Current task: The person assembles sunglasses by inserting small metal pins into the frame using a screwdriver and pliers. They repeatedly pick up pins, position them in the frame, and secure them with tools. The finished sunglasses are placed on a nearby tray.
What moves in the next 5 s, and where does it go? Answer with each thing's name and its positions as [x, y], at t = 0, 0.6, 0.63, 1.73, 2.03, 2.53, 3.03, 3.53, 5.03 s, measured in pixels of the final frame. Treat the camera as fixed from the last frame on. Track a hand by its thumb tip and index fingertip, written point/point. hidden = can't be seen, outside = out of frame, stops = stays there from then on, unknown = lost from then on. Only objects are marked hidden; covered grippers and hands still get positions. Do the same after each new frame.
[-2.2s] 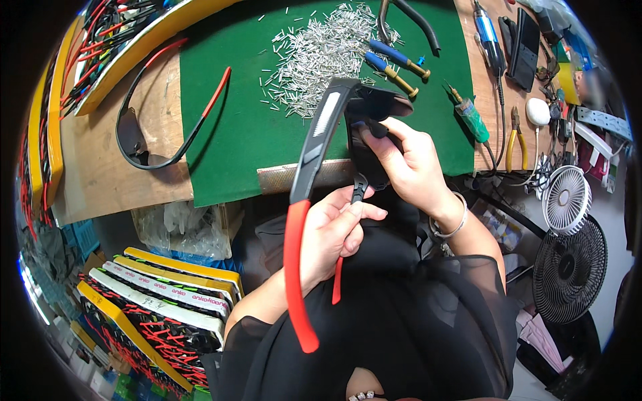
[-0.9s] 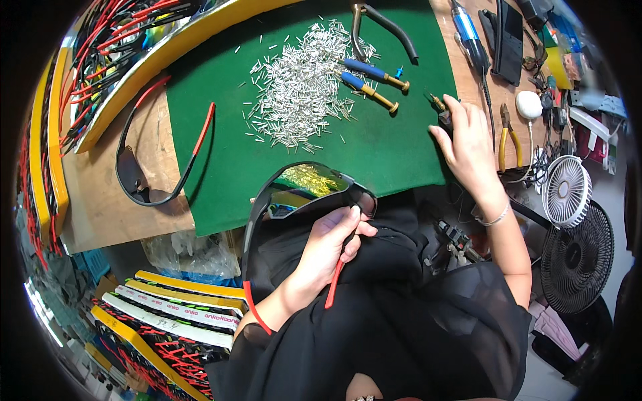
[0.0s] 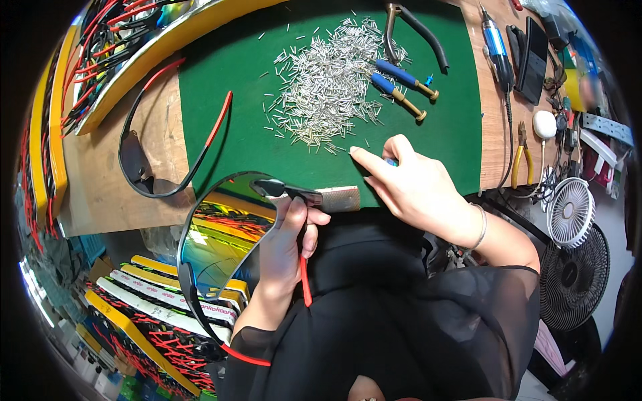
black mirrored sunglasses with red tips: [227, 221] [246, 211] [246, 211] [234, 210] [233, 207] [231, 207] [255, 195] [236, 208] [288, 216]
green-handled tool with brass tip: [392, 163] [383, 162] [381, 162] [379, 159] [377, 157] [368, 158] [418, 176] [386, 169] [406, 160]
left hand: [293, 200]/[310, 202] [317, 200]/[333, 204] [319, 201]/[335, 204] [308, 205]/[327, 203] [306, 200]/[325, 201] [306, 200]/[326, 200] [318, 201]/[337, 205] [311, 204]/[330, 209] [328, 195]/[341, 202]
right hand: [380, 181]/[365, 154] [376, 174]/[353, 148] [376, 174]/[351, 149] [373, 173]/[355, 146] [375, 171]/[354, 144] [370, 170]/[340, 144] [398, 190]/[384, 161] [380, 187]/[361, 151] [397, 178]/[380, 149]

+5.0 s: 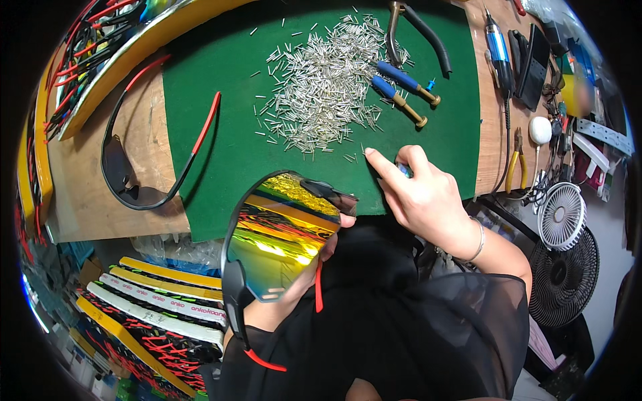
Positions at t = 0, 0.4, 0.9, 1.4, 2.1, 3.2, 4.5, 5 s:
black mirrored sunglasses with red tips: [281, 226] [276, 223] [273, 219] [244, 186] [268, 194] [286, 195] [341, 192] [360, 187]
green-handled tool with brass tip: [404, 169] [409, 168] [403, 164] [414, 219] [386, 218] [364, 210] [442, 156] [460, 161]
left hand: [322, 203]/[335, 210] [322, 205]/[334, 211] [324, 206]/[337, 212] [319, 198]/[339, 207] [323, 196]/[342, 204] [323, 196]/[342, 211] [349, 215]/[358, 206] [356, 221]/[356, 205]
right hand: [392, 184]/[376, 155] [392, 180]/[381, 151] [387, 175]/[372, 144] [407, 231]/[370, 213] [378, 226]/[357, 205] [375, 215]/[379, 210] [424, 195]/[440, 149] [375, 188]/[363, 173]

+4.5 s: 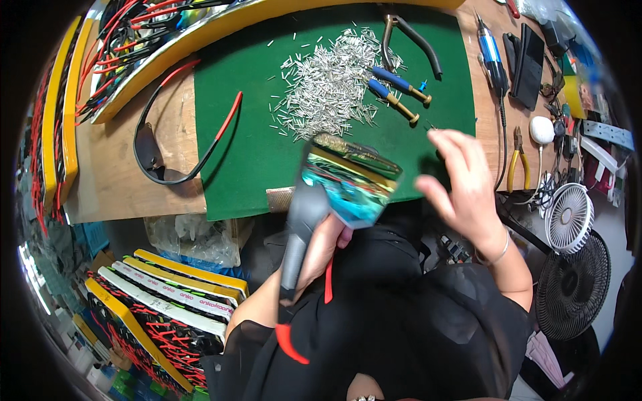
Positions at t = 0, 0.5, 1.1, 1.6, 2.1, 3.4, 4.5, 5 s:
black mirrored sunglasses with red tips: [344, 180] [359, 173] [213, 216] [164, 159] [187, 142] outside hidden hidden
black mirrored sunglasses with red tips: [150, 156] [150, 156] [150, 156] [142, 148] [164, 108] outside hidden hidden
green-handled tool with brass tip: [439, 152] [459, 157] stops
black mirrored sunglasses with red tips: hidden hidden hidden hidden hidden outside [187, 190] [275, 197]
black mirrored sunglasses with red tips: hidden hidden hidden hidden hidden outside [233, 114] [205, 110]
left hand: [350, 201]/[359, 194] [356, 206]/[357, 193] [204, 209]/[208, 197] [151, 147]/[151, 152] [183, 126]/[172, 104] outside [195, 175]/[197, 162] [204, 210]/[209, 209]
right hand: [419, 183]/[431, 139] [371, 171]/[360, 158] [320, 193]/[322, 195] [338, 186]/[335, 179] [337, 185]/[333, 175] [351, 192]/[348, 184] [347, 187]/[346, 182] [377, 157]/[364, 140]

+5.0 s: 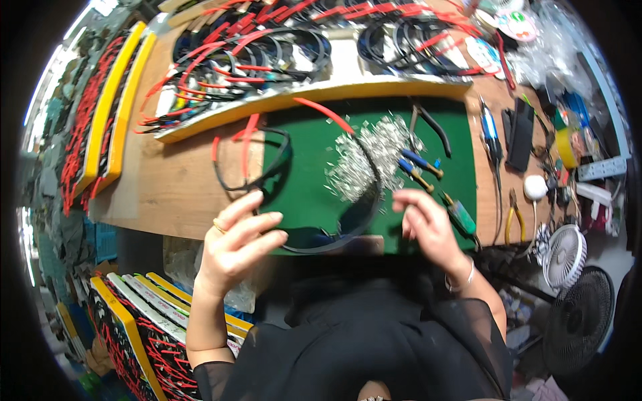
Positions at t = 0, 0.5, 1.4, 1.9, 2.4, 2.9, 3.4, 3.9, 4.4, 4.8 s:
black mirrored sunglasses with red tips: [329, 235] [381, 267] [381, 302] [398, 269] [395, 241] [390, 228] [357, 226] [339, 238] [339, 244] [338, 246]
blue and brass screwdriver: [414, 173] [414, 173] [414, 173] [414, 173] [405, 164] [423, 224] [411, 223] [413, 258] [412, 258] [404, 256]
left hand: [270, 237]/[278, 235] [324, 254]/[333, 252] [405, 253]/[409, 249] [394, 277]/[403, 279] [395, 260]/[404, 264] [397, 243]/[404, 256] [389, 263]/[398, 267] [384, 257]/[393, 266] [384, 255]/[393, 266] [385, 253]/[390, 270]
right hand: [402, 214]/[393, 203] [430, 244]/[428, 244] [395, 240]/[394, 231] [406, 206]/[411, 201] [408, 172]/[417, 167] [410, 232]/[409, 226] [396, 237]/[394, 220] [415, 263]/[411, 252] [414, 262]/[410, 252] [412, 262]/[417, 257]

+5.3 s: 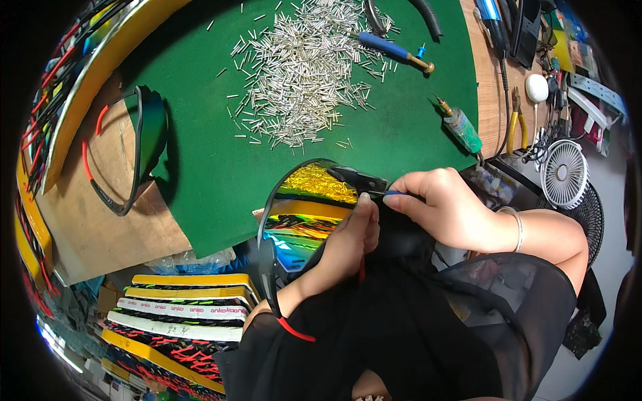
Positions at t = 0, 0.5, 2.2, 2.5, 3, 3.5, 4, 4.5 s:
black mirrored sunglasses with red tips: [304, 209] [335, 144] [141, 230] [152, 230] [128, 237] stops
black mirrored sunglasses with red tips: [149, 138] [149, 138] [160, 137] [244, 225] [292, 218] [312, 197] [328, 152] [298, 183]
blue and brass screwdriver: [395, 193] [466, 157] [159, 137] [323, 223] [445, 253] [499, 217] [440, 209] [403, 204]
left hand: [364, 193]/[372, 220] [383, 212]/[395, 221] [130, 281]/[122, 270] [104, 245]/[108, 235] [268, 195]/[227, 147] [286, 159]/[276, 126] [373, 205]/[387, 198] [360, 204]/[376, 198]
right hand: [393, 202]/[400, 201] [438, 184]/[440, 157] [180, 134]/[162, 129] [320, 195]/[281, 209] [393, 252]/[393, 238] [451, 236]/[466, 223] [383, 253]/[381, 248] [411, 209]/[404, 193]

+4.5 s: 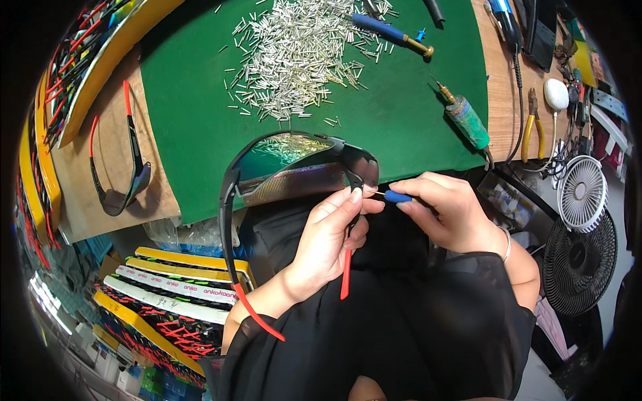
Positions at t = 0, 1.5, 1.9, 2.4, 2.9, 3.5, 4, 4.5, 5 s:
black mirrored sunglasses with red tips: [291, 163] [288, 176] [289, 186] [281, 188] [284, 189] [296, 194] stops
blue and brass screwdriver: [398, 197] [396, 190] [391, 187] [388, 188] stops
right hand: [408, 205]/[400, 185] [400, 198]/[405, 186] [396, 192]/[408, 190] [390, 200]/[403, 194] [388, 193]/[402, 197] [390, 187]/[393, 200] [387, 192]/[391, 213] [399, 198]/[398, 188] [389, 184]/[382, 200]

